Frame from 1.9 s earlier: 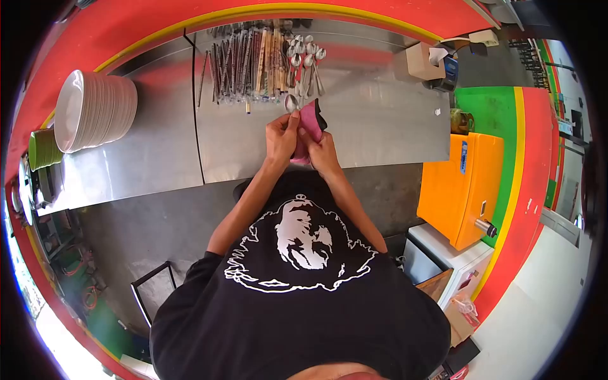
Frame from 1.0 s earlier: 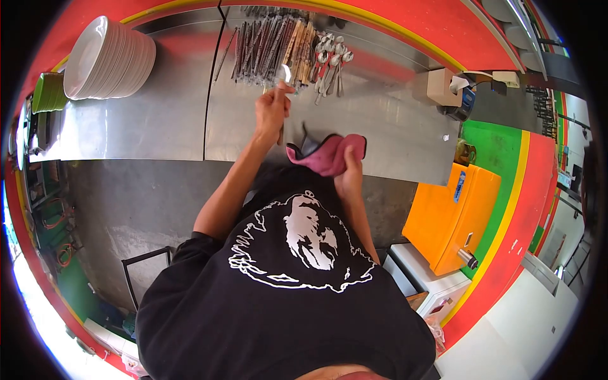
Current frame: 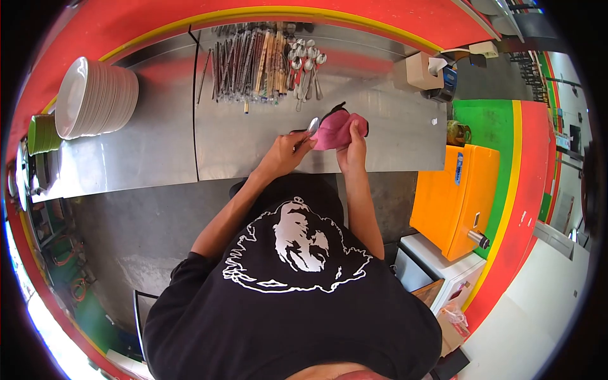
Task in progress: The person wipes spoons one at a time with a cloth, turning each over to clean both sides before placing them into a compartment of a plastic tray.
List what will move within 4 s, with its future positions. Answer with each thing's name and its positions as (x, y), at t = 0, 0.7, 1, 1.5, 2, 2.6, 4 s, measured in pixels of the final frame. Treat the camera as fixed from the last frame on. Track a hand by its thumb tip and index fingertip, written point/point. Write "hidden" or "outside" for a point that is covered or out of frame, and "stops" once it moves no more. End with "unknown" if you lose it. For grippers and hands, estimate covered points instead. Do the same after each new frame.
pink cloth with black edging: (337, 130) (334, 135) (307, 151) (326, 151) (400, 110) (491, 36) outside
long metal spoon: (302, 140) (313, 141) (314, 113) (332, 106) (416, 50) outside outside
left hand: (313, 140)/(310, 143) (321, 139)/(317, 146) (316, 98)/(318, 106) (342, 87)/(343, 95) (430, 35)/(416, 39) unknown
right hand: (358, 122)/(349, 116) (346, 120)/(332, 121) (316, 138)/(303, 131) (329, 139)/(328, 146) (403, 94)/(398, 96) (503, 7)/(498, 12) unknown

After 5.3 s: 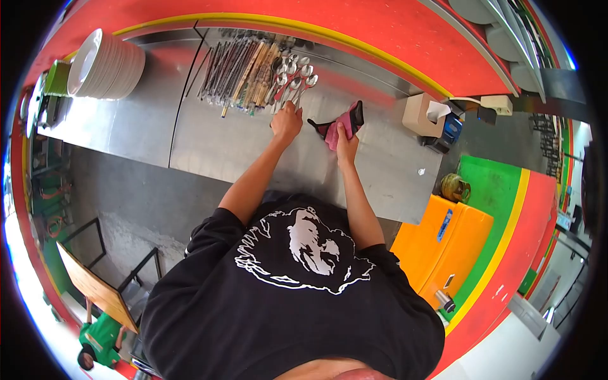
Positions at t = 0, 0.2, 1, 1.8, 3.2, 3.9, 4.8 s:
pink cloth with black edging: (340, 126) (339, 127) (279, 141) (289, 152) (277, 150) (284, 157) (268, 160)
long metal spoon: (297, 97) (297, 97) (264, 142) (259, 139) (253, 164) (264, 174) (275, 169)
left hand: (300, 110)/(291, 110) (298, 108)/(298, 112) (254, 155)/(257, 153) (245, 154)/(246, 164) (236, 178)/(233, 180) (250, 187)/(247, 190) (252, 175)/(252, 179)
right hand: (343, 123)/(340, 124) (344, 127)/(338, 125) (278, 147)/(277, 142) (298, 157)/(297, 155) (282, 149)/(284, 152) (289, 159)/(293, 160) (283, 161)/(283, 158)

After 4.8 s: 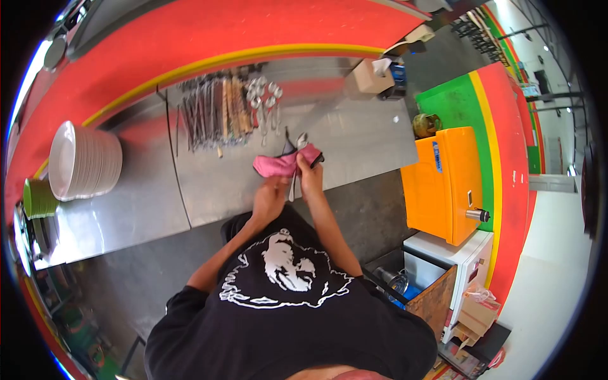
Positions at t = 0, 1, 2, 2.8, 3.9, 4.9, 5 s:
pink cloth with black edging: (287, 162) (290, 176) (288, 181) (288, 165) (279, 179) (306, 138) (317, 123)
long metal spoon: (296, 166) (282, 153) (268, 151) (282, 157) (261, 145) (304, 88) (318, 68)
left hand: (283, 178)/(282, 184) (280, 136)/(276, 139) (268, 132)/(271, 139) (283, 144)/(282, 146) (257, 131)/(258, 132) (304, 74)/(302, 83) (319, 52)/(312, 63)
right hand: (300, 155)/(297, 155) (288, 171)/(291, 179) (290, 179)/(292, 182) (279, 165)/(282, 167) (279, 176)/(277, 177) (309, 130)/(310, 139) (322, 112)/(323, 121)

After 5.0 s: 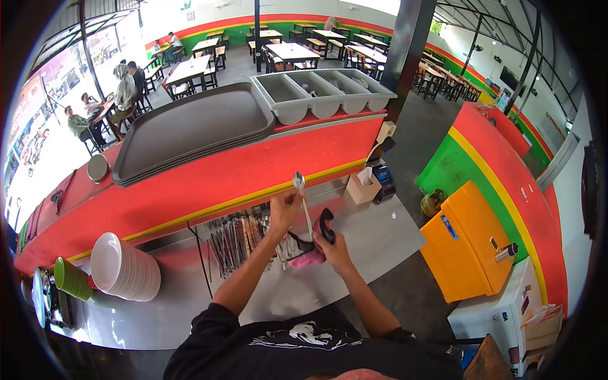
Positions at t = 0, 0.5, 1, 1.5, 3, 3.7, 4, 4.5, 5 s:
pink cloth with black edging: (313, 244) (344, 154) (353, 115) (346, 112) (328, 250) (314, 263) (292, 271) (289, 283) (290, 282)
long metal spoon: (305, 203) (325, 106) (316, 92) (307, 90) hidden hidden hidden hidden hidden
long metal spoon: hidden hidden hidden hidden (286, 242) (283, 253) (284, 266) (284, 282) (280, 291)
long metal spoon: hidden hidden hidden hidden (292, 236) (292, 250) (293, 255) stops
left hand: (302, 192)/(300, 200) (324, 97)/(319, 105) (319, 85)/(317, 90) (310, 88)/(307, 90) (292, 256)/(287, 257) (281, 269)/(281, 267) (285, 286)/(286, 287) (280, 302)/(283, 305) (274, 306)/(275, 311)
right hand: (315, 235)/(318, 241) (341, 130)/(344, 139) (340, 95)/(347, 98) (332, 93)/(336, 89) (327, 244)/(324, 246) (320, 256)/(313, 257) (286, 274)/(285, 279) (287, 280)/(287, 278) (287, 279)/(290, 277)

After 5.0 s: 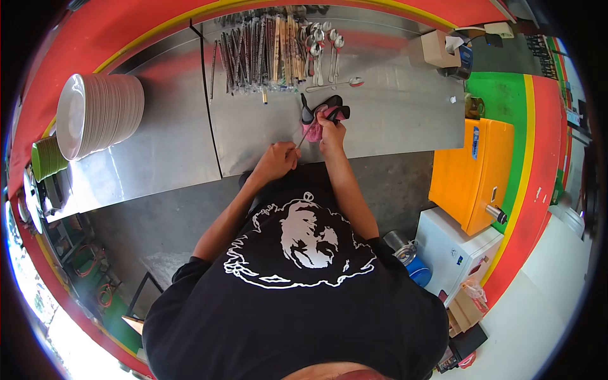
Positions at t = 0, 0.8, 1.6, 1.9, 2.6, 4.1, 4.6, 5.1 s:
pink cloth with black edging: (321, 118) (318, 111) (307, 119) (304, 121) (316, 120) (323, 158) (327, 156) (367, 130)
long metal spoon: (309, 130) (305, 138) (312, 116) (316, 115) (321, 118) (270, 93) (332, 109) (360, 95)
left hand: (297, 151)/(295, 157) (293, 153)/(295, 159) (302, 143)/(303, 152) (310, 144)/(307, 153) (308, 135)/(305, 138) (261, 79)/(271, 81) (329, 94)/(337, 104) (366, 80)/(364, 83)
right hand: (320, 113)/(323, 111) (318, 107)/(321, 102) (323, 113)/(316, 113) (319, 111)/(317, 113) (320, 116)/(317, 116) (326, 159)/(326, 162) (344, 138)/(330, 130) (364, 126)/(362, 123)

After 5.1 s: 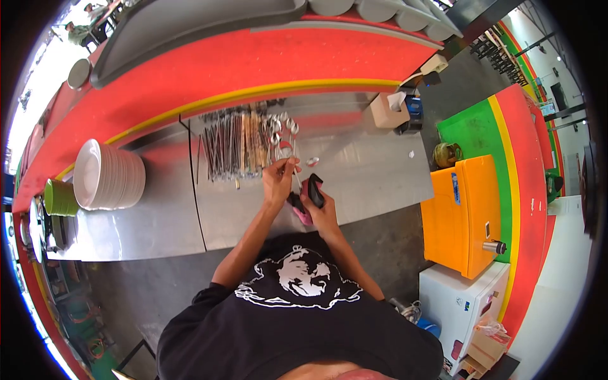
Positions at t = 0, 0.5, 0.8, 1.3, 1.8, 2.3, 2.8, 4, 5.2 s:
pink cloth with black edging: (307, 199) (339, 197) (350, 181) (414, 99) (419, 35) (398, 19) (395, 24) (406, 27) (327, 171)
long metal spoon: (294, 172) (314, 146) (350, 138) (394, 46) outside outside outside hidden hidden
left hand: (295, 159)/(298, 161) (306, 125)/(314, 130) (352, 126)/(356, 131) (400, 34)/(393, 43) outside outside outside outside (296, 178)/(293, 177)
right hand: (303, 197)/(303, 195) (345, 182)/(336, 181) (362, 168)/(354, 164) (417, 86)/(413, 88) (417, 16)/(417, 16) outside outside outside (336, 164)/(328, 159)

